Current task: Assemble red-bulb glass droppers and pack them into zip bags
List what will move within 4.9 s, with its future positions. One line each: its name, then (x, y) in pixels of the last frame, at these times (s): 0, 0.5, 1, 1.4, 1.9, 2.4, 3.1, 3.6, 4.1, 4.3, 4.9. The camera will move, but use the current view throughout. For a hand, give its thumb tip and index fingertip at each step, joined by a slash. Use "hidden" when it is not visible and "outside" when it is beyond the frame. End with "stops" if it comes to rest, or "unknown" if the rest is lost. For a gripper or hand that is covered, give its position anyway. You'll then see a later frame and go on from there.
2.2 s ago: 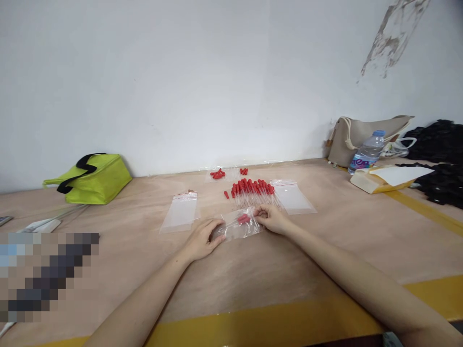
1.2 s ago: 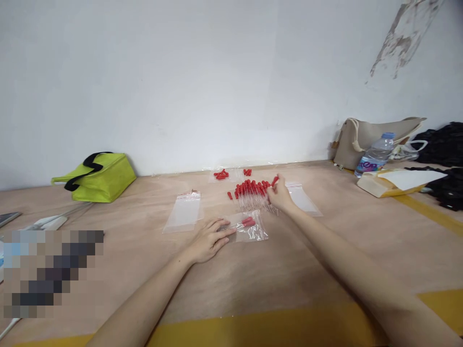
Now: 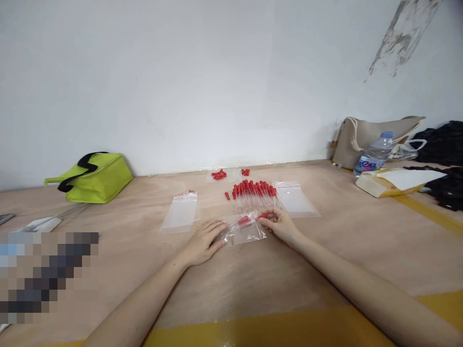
red-bulb glass dropper: (254, 220) (238, 228) hidden hidden hidden hidden hidden hidden hidden hidden hidden
red-bulb glass dropper: hidden hidden hidden hidden (265, 192) (275, 211) (258, 224) (250, 229) (239, 232) hidden hidden
right hand: (259, 219)/(263, 215) (256, 223)/(250, 224) (259, 193)/(261, 194) (256, 192)/(257, 191) (260, 190)/(261, 196) (273, 208)/(282, 195) (267, 222)/(267, 218) (259, 231)/(260, 228) (263, 221)/(260, 219) (275, 200)/(275, 196) (275, 194)/(276, 188)

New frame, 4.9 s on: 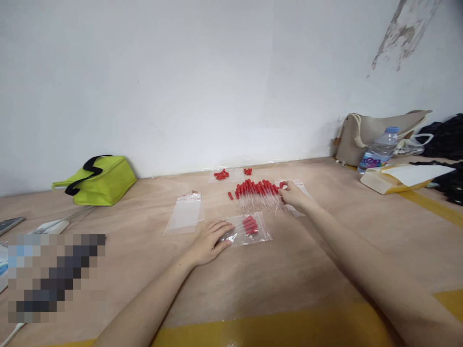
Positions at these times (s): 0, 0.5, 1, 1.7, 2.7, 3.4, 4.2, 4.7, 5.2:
clear zip bag: (246, 228) (245, 229) (244, 229) (244, 229) (235, 234) (212, 204) stops
clear zip bag: (184, 213) (184, 213) (184, 213) (184, 213) (184, 213) (184, 213) (183, 208) (249, 255) (250, 253)
red-bulb glass dropper: (283, 193) (277, 214) (262, 227) (247, 236) hidden hidden hidden hidden hidden
left hand: (230, 241)/(237, 227) (230, 241)/(236, 227) (230, 241)/(237, 227) (233, 244)/(237, 228) (231, 241)/(233, 229) (211, 215)/(217, 207) (174, 209)/(164, 202) (239, 233)/(241, 226) (245, 258)/(249, 235)
right hand: (278, 192)/(279, 186) (279, 211)/(283, 202) (268, 228)/(272, 224) (259, 232)/(264, 231) (249, 229)/(248, 236) (265, 234)/(265, 231) (266, 235)/(265, 232) (269, 227)/(268, 227) (270, 242)/(266, 244)

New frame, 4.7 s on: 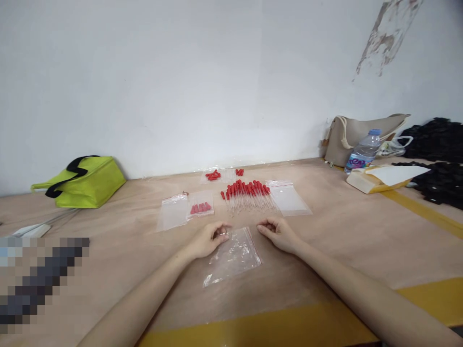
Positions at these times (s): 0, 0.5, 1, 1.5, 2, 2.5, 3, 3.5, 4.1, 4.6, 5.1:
clear zip bag: (233, 256) (234, 255) (231, 254) (234, 246) (236, 241) stops
red-bulb glass dropper: hidden hidden hidden hidden hidden hidden (274, 211) (259, 222) (242, 241) stops
left hand: (228, 234)/(231, 228) (234, 260)/(238, 236) unknown
right hand: (259, 228)/(258, 227) (258, 243)/(255, 245) (260, 253)/(249, 249) (267, 284)/(245, 259) (266, 204)/(265, 204) (269, 197)/(270, 190) (269, 208)/(282, 191) (261, 222)/(265, 218) (257, 231)/(257, 227) (270, 193)/(271, 193) (267, 190)/(271, 192)

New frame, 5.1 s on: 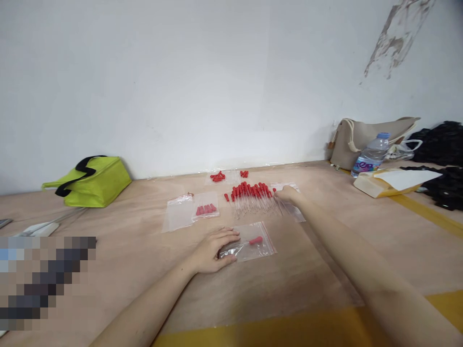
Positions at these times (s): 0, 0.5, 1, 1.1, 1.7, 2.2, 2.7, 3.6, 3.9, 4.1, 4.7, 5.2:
red-bulb glass dropper: (278, 200) (278, 214) (259, 227) (253, 233) (248, 244) (247, 242) (247, 242) hidden hidden hidden hidden hidden
red-bulb glass dropper: hidden hidden hidden hidden hidden hidden (272, 193) (261, 227) (254, 233) (249, 238) stops
right hand: (272, 192)/(276, 194) (277, 208)/(283, 197) (264, 227)/(266, 225) (262, 233)/(261, 231) (260, 237)/(260, 243) (270, 194)/(271, 191) (264, 192)/(268, 185) (270, 216)/(270, 214) (264, 228)/(267, 225) (261, 230)/(263, 229) (264, 235)/(264, 225) (267, 196)/(269, 197)

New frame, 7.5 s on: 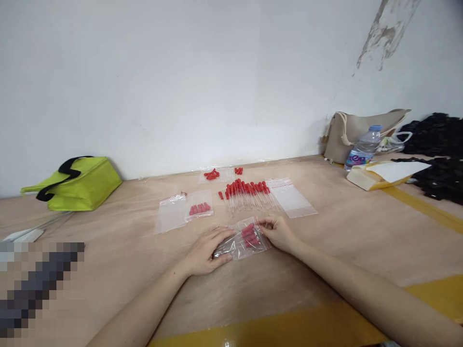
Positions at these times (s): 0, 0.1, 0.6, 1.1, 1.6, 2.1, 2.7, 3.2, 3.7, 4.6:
clear zip bag: (242, 239) (241, 240) (241, 239) (242, 239) (242, 239) (242, 239) (242, 238) (239, 237) (241, 237) (233, 222)
red-bulb glass dropper: hidden hidden hidden hidden (256, 194) (261, 192) (264, 220) (246, 237) (241, 241) hidden
left hand: (232, 257)/(238, 233) (231, 257)/(237, 233) (231, 256)/(239, 237) (231, 256)/(239, 241) (230, 257)/(239, 242) (231, 257)/(240, 241) (231, 256)/(239, 235) (231, 254)/(237, 232) (231, 255)/(238, 234) (218, 231)/(215, 221)
right hand: (255, 227)/(252, 227) (254, 227)/(250, 228) (254, 233)/(249, 234) (260, 231)/(261, 238) (251, 193)/(253, 189) (261, 190)/(264, 176) (267, 216)/(271, 210) (258, 233)/(256, 230) (256, 223)/(258, 218) (253, 212)/(252, 214)

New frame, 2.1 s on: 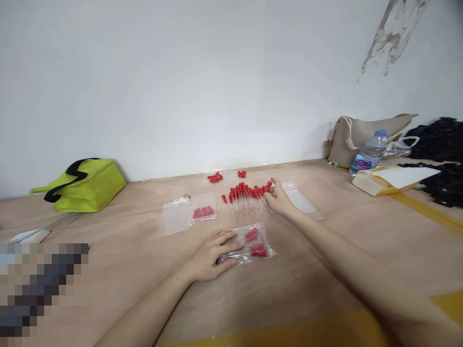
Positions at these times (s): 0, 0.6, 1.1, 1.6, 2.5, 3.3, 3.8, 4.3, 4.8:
clear zip bag: (247, 244) (247, 243) (244, 242) (246, 242) (238, 227) (202, 207) stops
clear zip bag: (175, 217) (175, 217) (175, 217) (175, 217) (175, 217) (175, 217) (176, 214) (200, 228) (240, 252)
red-bulb glass dropper: (265, 196) (268, 225) (250, 241) (246, 245) hidden hidden hidden hidden hidden
left hand: (235, 262)/(244, 246) (235, 260)/(243, 240) (235, 259)/(242, 237) (235, 260)/(242, 238) (222, 235)/(219, 224) (209, 205)/(203, 198) (182, 206)/(171, 205) unknown
right hand: (265, 194)/(268, 179) (272, 220)/(275, 214) (262, 238)/(260, 235) (261, 227)/(262, 222) (258, 217)/(256, 218) (248, 245)/(251, 245) (247, 247)/(249, 247) (247, 245)/(249, 245) (258, 232)/(258, 233)

